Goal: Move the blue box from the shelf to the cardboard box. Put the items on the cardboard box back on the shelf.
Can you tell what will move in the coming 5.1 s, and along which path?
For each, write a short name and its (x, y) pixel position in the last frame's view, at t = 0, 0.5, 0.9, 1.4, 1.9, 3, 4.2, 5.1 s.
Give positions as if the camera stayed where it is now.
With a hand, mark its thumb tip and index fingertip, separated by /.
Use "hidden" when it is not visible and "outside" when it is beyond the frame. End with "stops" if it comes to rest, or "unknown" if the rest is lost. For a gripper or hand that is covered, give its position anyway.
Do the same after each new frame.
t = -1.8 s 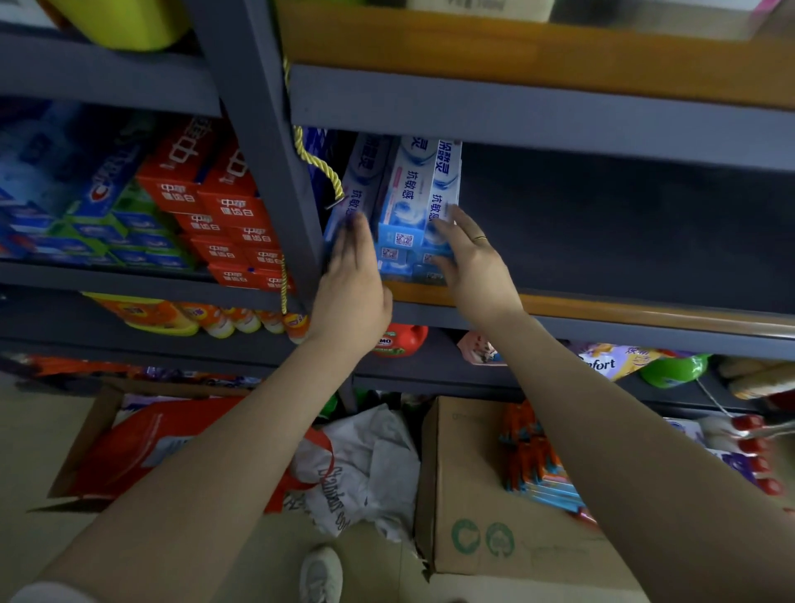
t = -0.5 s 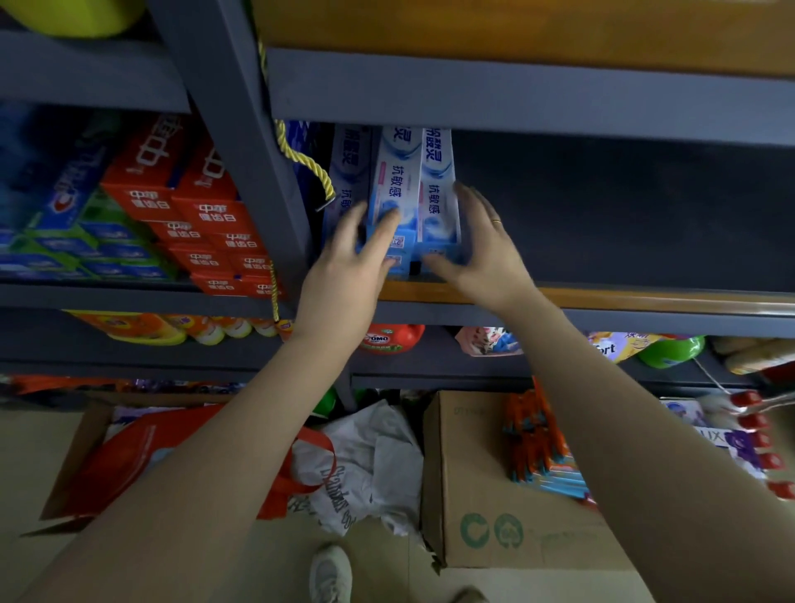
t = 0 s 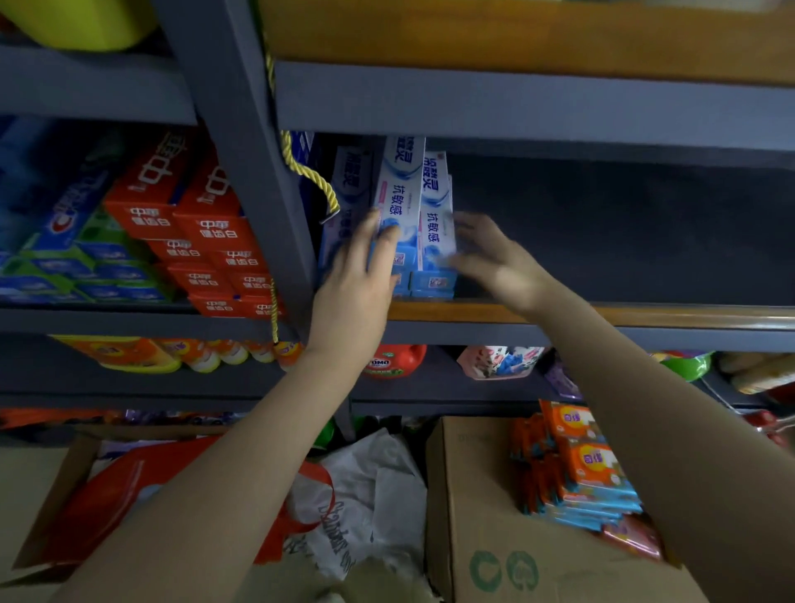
orange and blue soap pack: (596, 466) (596, 466) (596, 466) (596, 466) (604, 466) (674, 433) (626, 387) (513, 201)
orange and blue soap pack: (571, 421) (571, 421) (571, 421) (571, 421) (571, 421) (591, 427) (614, 339) (496, 165)
left hand: (391, 281)/(391, 232) (411, 284)/(399, 229) unknown
right hand: (434, 256)/(438, 214) (430, 189)/(415, 215) (439, 211)/(429, 218) (562, 301)/(538, 296) (596, 489)/(597, 430) (643, 440)/(691, 394) (607, 384)/(638, 298) (507, 194)/(517, 142)

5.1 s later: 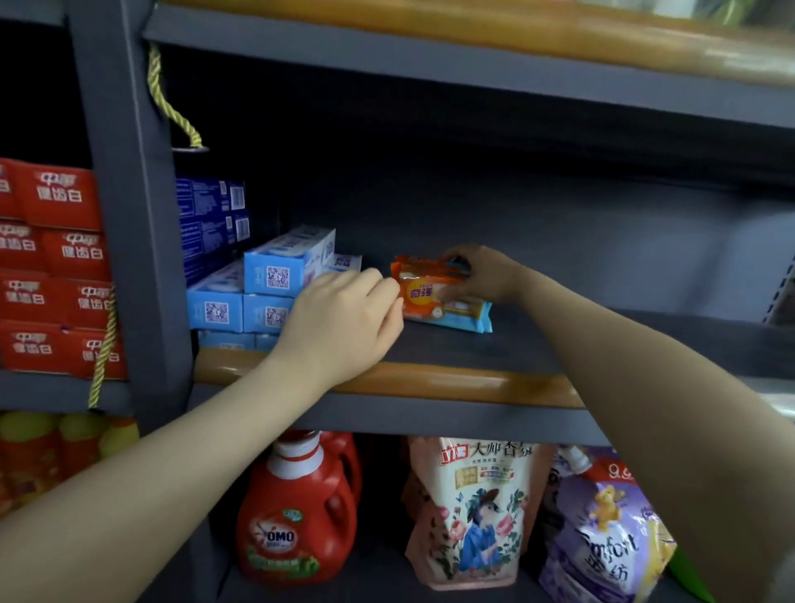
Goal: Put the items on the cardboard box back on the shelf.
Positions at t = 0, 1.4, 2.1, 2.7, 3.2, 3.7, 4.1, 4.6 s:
orange and blue soap pack: (441, 298) (424, 285) (424, 285) (424, 285) (424, 285) hidden hidden hidden
orange and blue soap pack: (420, 265) (385, 272) (385, 272) (385, 272) hidden hidden hidden hidden
orange and blue soap pack: outside outside outside outside (773, 450) (538, 272) (471, 310) (432, 303)
orange and blue soap pack: outside outside outside outside (705, 538) (450, 298) (446, 269) hidden
left hand: (393, 290)/(381, 307) (515, 460)/(521, 438) outside outside (609, 446)/(563, 376) (441, 287)/(429, 252) (419, 273)/(428, 266) (400, 310)/(410, 309)
right hand: (434, 292)/(439, 255) (591, 551)/(579, 531) outside outside/(708, 581) (745, 539)/(757, 397) (528, 321)/(565, 244) (472, 341)/(478, 268) (442, 294)/(426, 258)

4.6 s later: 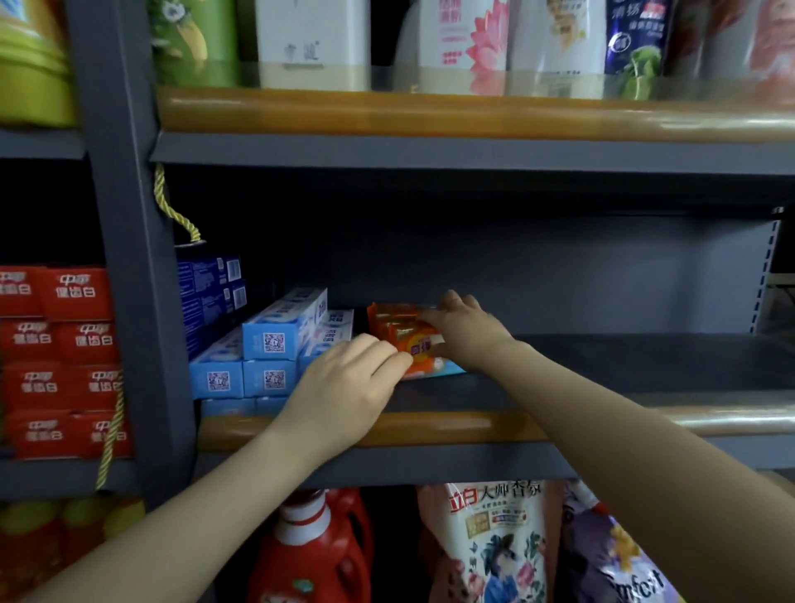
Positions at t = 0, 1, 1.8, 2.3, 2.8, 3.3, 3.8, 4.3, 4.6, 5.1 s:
orange and blue soap pack: outside outside outside (680, 488) (537, 338) (463, 350) (434, 370) (436, 364) stops
orange and blue soap pack: outside outside outside (537, 491) (442, 359) (399, 348) hidden hidden hidden hidden
left hand: (390, 362)/(400, 359) outside/(567, 597) outside (530, 510)/(481, 449) (437, 351)/(414, 316) (392, 355)/(393, 347) (375, 396)/(374, 393) (472, 534)/(484, 511) outside outside
right hand: (433, 339)/(414, 307) outside outside (635, 550)/(660, 440) (522, 387)/(547, 298) (469, 387)/(473, 306) (435, 370)/(441, 320) (575, 564)/(562, 536) outside outside

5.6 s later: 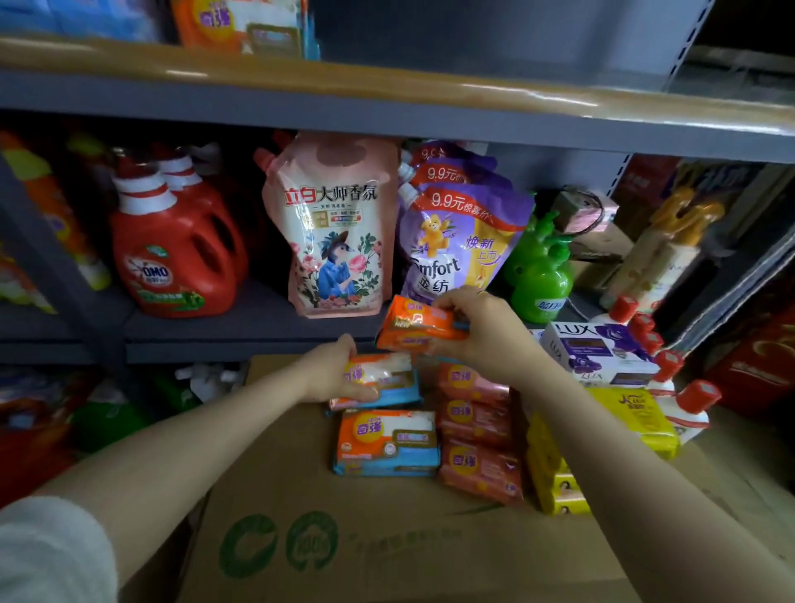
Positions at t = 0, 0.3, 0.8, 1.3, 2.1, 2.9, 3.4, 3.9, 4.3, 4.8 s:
orange and blue soap pack: (422, 327) (382, 243) outside outside (237, 31) (237, 25) (237, 25) (237, 25) (237, 25) hidden
orange and blue soap pack: (376, 379) (343, 334) outside (224, 13) outside hidden hidden hidden hidden hidden
orange and blue soap pack: (388, 441) (388, 441) (388, 441) (388, 441) (388, 441) (388, 441) (368, 426) (277, 167) outside (246, 32)
left hand: (377, 396)/(357, 360) (342, 335)/(326, 293) outside outside outside (318, 269)/(338, 273) (364, 415)/(367, 388) (256, 195)/(238, 136) (187, 110)/(159, 47) (200, 141)/(158, 46)
right hand: (424, 345)/(429, 308) (384, 269)/(395, 225) outside outside (224, 16)/outside (375, 330)/(375, 323) (381, 449)/(387, 394) (296, 179)/(307, 117) outside (252, 17)/outside

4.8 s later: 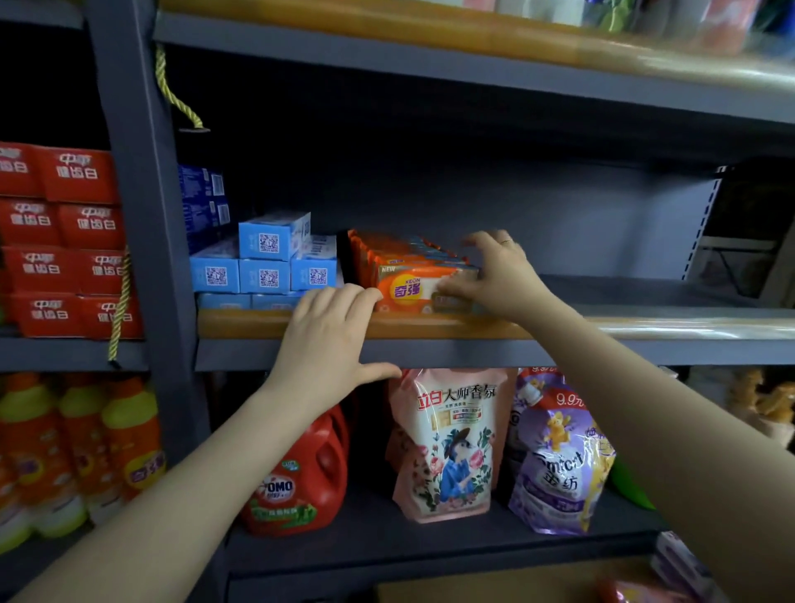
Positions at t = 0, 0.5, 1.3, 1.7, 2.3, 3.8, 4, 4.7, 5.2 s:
orange and blue soap pack: (425, 290) (406, 291) (400, 293) (401, 297) (408, 300) (371, 274) stops
yellow soap box: outside outside outside outside outside outside outside outside (691, 353)
left hand: (397, 381)/(365, 308) (379, 368)/(346, 290) (381, 273)/(352, 230) (394, 283)/(363, 251) (404, 277)/(367, 232) outside/(657, 598) outside outside (637, 384)/(596, 302)
right hand: (436, 283)/(458, 237) (409, 297)/(412, 267) (454, 250)/(451, 252) (439, 250)/(422, 256) (433, 242)/(425, 257) (700, 593)/(672, 542) outside outside (759, 395)/(750, 336)

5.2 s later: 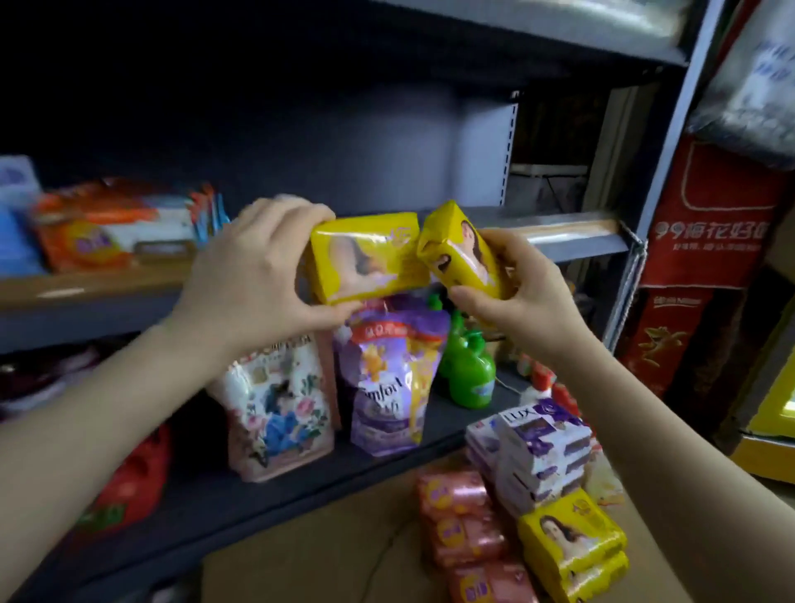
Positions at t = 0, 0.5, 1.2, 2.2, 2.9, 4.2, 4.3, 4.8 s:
yellow soap box: (462, 252) (324, 175) (266, 211) (255, 193) stops
yellow soap box: (366, 257) (271, 224) (268, 240) (263, 215) stops
yellow soap box: (571, 532) hidden hidden hidden (560, 532) (470, 313) (434, 269) (327, 161)
yellow soap box: (588, 579) (588, 579) (588, 579) (588, 579) (588, 579) (390, 357) (342, 290) (271, 220)
left hand: (353, 298)/(322, 221) (282, 233)/(244, 222) (187, 227)/(182, 178) (197, 197)/(190, 192) (514, 509)/(510, 486) (384, 395)/(365, 317) (338, 325)/(313, 252) (280, 217)/(252, 187)
right hand: (452, 289)/(465, 237) (313, 209)/(334, 152) (275, 241)/(256, 186) (299, 241)/(301, 229) (570, 559)/(546, 491) (465, 349)/(477, 298) (421, 304)/(440, 260) (315, 181)/(347, 149)

